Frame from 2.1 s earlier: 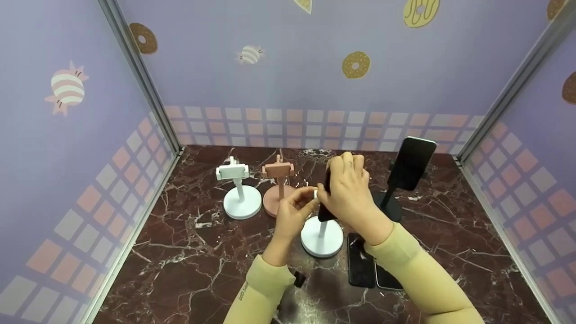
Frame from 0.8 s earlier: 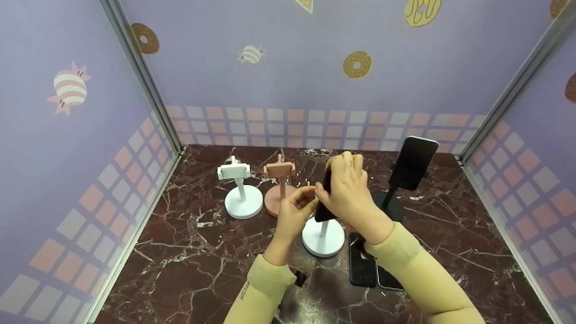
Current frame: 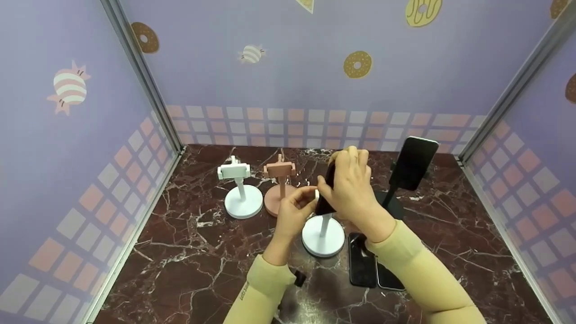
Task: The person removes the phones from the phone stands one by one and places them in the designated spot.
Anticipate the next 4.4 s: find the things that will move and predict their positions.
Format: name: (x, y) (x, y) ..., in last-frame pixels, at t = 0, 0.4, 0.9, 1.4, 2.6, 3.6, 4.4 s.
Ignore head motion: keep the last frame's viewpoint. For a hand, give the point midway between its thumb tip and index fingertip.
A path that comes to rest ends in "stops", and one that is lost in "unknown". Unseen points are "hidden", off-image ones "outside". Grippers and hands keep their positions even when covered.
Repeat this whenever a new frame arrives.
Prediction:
black smartphone: (330, 188) (334, 182) (340, 177) (349, 173) (368, 179) (379, 207) (397, 238)
left hand: (315, 192) (316, 191) (317, 191) (317, 191) (317, 194) (328, 205) (327, 205)
right hand: (324, 166) (328, 160) (335, 154) (345, 149) (365, 157) (374, 187) (392, 211)

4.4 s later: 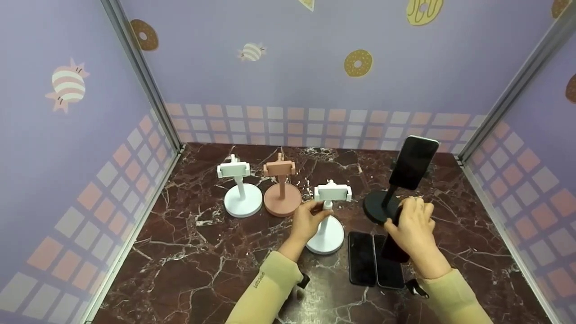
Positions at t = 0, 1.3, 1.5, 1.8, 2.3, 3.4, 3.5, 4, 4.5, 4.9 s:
black smartphone: (397, 238) (424, 262) (425, 263) (419, 262) stops
tall white phone stand: (327, 219) (324, 185) stops
left hand: (327, 204) (325, 171) (324, 170) (324, 170) (324, 170) (324, 171) (324, 171) (324, 171) (322, 184) (348, 183)
right hand: (391, 210) (411, 236) (409, 236) (404, 237) (397, 234) (397, 235) (397, 235) (398, 235) (398, 234) (409, 202)

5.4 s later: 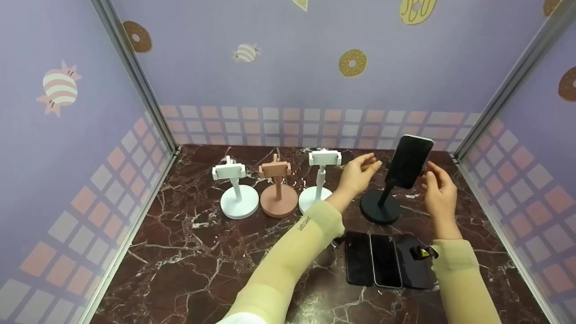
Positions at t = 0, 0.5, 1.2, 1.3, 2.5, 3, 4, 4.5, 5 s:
smartphone with pale green edge: (409, 162) (408, 162) (409, 164) (408, 164) (378, 167) (343, 187) (331, 206) stops
dark green phone stand: (384, 194) (384, 194) (385, 195) (385, 195) (355, 206) (328, 223) (319, 236) stops
left hand: (373, 155) (387, 153) (390, 160) (389, 160) (357, 164) (324, 185) (312, 206) stops
right hand: (426, 163) (419, 161) (417, 165) (416, 165) (388, 168) (355, 185) (342, 203) (343, 203) (343, 182)

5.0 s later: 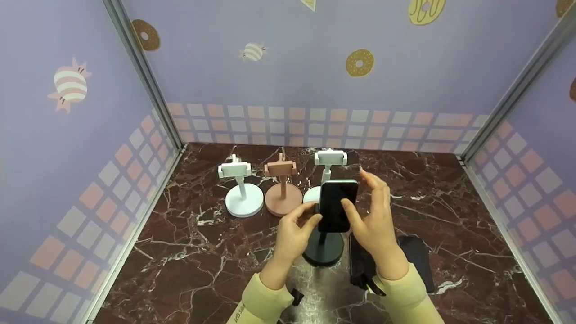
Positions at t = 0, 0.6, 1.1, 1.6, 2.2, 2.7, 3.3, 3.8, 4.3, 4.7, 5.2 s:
right hand: (348, 183) (317, 182) (316, 184) (316, 184) (320, 184) (321, 184) (322, 184) (322, 184) stops

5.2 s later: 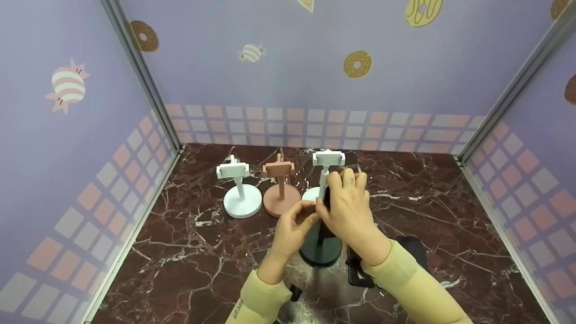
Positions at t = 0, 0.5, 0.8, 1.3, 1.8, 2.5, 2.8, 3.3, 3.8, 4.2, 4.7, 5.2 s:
smartphone with pale green edge: (329, 208) (331, 209) (331, 209) (331, 209) (329, 209) (330, 210) (330, 209) (331, 204) (338, 197) (347, 192) (363, 190) (375, 195)
right hand: (321, 189) (322, 189) (322, 190) (321, 190) (320, 191) (319, 190) (319, 188) (324, 181) (332, 173) (343, 170) (363, 169) (373, 173)

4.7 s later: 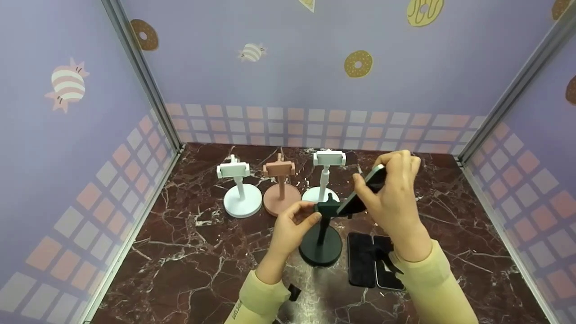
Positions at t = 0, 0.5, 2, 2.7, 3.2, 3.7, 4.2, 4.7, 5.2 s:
smartphone with pale green edge: (364, 190) (376, 195) (405, 223) (432, 242) (451, 254) (450, 261) (447, 262) (445, 263) (441, 265)
dark green phone stand: (323, 231) (323, 232) (324, 231) (324, 230) (339, 218) (360, 199) (367, 192) stops
left hand: (316, 207) (316, 209) (328, 216) (328, 216) (344, 203) (366, 184) (372, 177) (371, 181) (369, 183)
right hand: (364, 169) (374, 173) (403, 199) (432, 213) (442, 223) (437, 232) (433, 235) (429, 235) (424, 236)

